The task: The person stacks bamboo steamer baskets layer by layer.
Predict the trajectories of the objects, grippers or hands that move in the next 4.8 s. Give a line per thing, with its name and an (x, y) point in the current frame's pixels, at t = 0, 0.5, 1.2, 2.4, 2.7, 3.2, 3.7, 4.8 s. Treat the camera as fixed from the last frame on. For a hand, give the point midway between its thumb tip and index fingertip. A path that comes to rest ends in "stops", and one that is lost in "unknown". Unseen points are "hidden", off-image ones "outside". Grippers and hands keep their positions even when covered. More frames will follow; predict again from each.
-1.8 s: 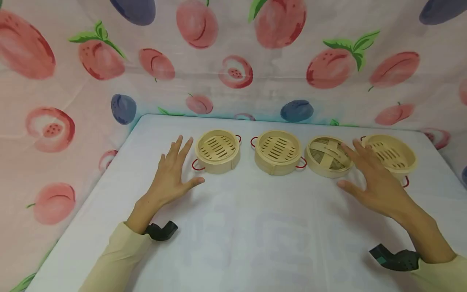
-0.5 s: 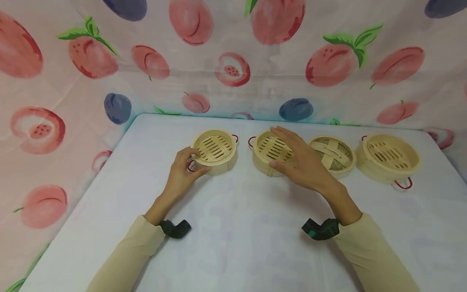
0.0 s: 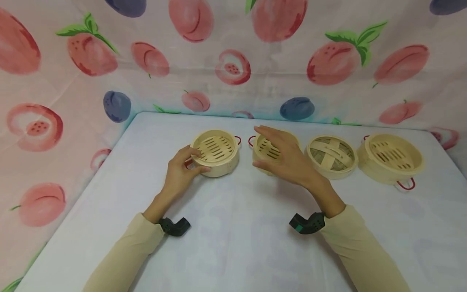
bamboo steamer basket with red handles: (216, 152) (221, 155) (239, 169) (280, 198) (280, 200) (281, 200) (282, 196) (286, 195)
left hand: (206, 163) (203, 164) (219, 179) (261, 205) (261, 206) (258, 186) (258, 149) (260, 153)
right hand: (256, 146) (251, 150) (266, 169) (307, 207) (307, 209) (307, 207) stops

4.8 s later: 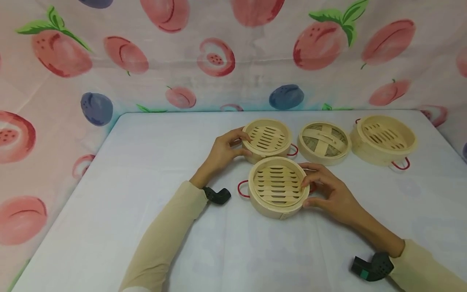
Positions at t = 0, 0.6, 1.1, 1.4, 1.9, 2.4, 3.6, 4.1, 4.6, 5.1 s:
bamboo steamer basket with red handles: (278, 187) (279, 188) (277, 187) (277, 205) stops
bamboo steamer basket with red handles: (267, 140) (262, 132) (262, 129) (261, 133) (269, 147) (274, 159) (278, 173) stops
left hand: (252, 146) (246, 137) (243, 135) (240, 140) (244, 151) (248, 161) (251, 175) (252, 178) (252, 178) (253, 173)
right hand: (303, 195) (303, 195) (300, 192) (309, 174) (319, 155) (306, 163) (305, 180) (304, 183) (305, 184) (305, 178)

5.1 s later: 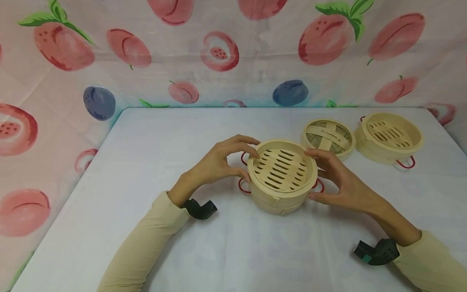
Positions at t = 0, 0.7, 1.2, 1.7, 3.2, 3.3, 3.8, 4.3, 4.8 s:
left hand: (255, 170) (255, 172) (255, 174) (256, 176) (260, 175) (260, 177) stops
right hand: (309, 175) (310, 171) (312, 170) (312, 169) (314, 169) (314, 168) (327, 160) (380, 139) (408, 140)

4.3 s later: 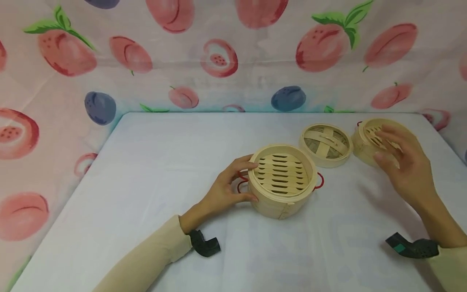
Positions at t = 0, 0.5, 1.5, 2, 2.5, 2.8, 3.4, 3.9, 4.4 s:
bamboo steamer basket with red handles: (384, 143) (384, 143) (386, 143) (386, 142) (387, 142) (385, 142) (393, 135) (384, 127) (362, 125)
right hand: (376, 144) (403, 145) (400, 152) (400, 154) (399, 149) (401, 149) (405, 147) (400, 140) (384, 140)

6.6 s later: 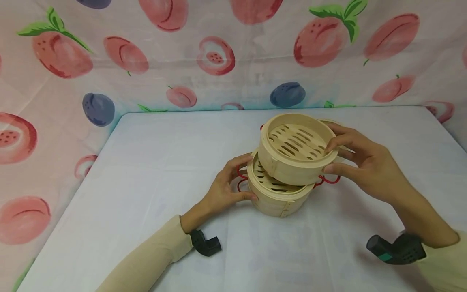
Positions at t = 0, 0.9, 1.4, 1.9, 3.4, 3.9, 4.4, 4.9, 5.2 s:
bamboo steamer basket with red handles: (281, 178) (281, 189) (280, 191) stops
bamboo steamer basket with red handles: (297, 148) (288, 157) (287, 159) stops
left hand: (255, 179) (251, 178) (251, 180) (250, 180) (250, 174) (249, 172) (249, 171) (250, 175) (250, 177)
right hand: (326, 160) (316, 171) (315, 175) (315, 175) (315, 167) (318, 161) (322, 159) stops

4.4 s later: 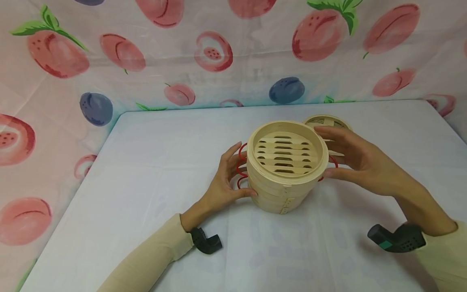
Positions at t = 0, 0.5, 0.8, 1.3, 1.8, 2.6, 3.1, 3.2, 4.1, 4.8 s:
right hand: (322, 154) (322, 152) (322, 151) (322, 150) (342, 136) (360, 129) (347, 143) (345, 145) (343, 148) (344, 150)

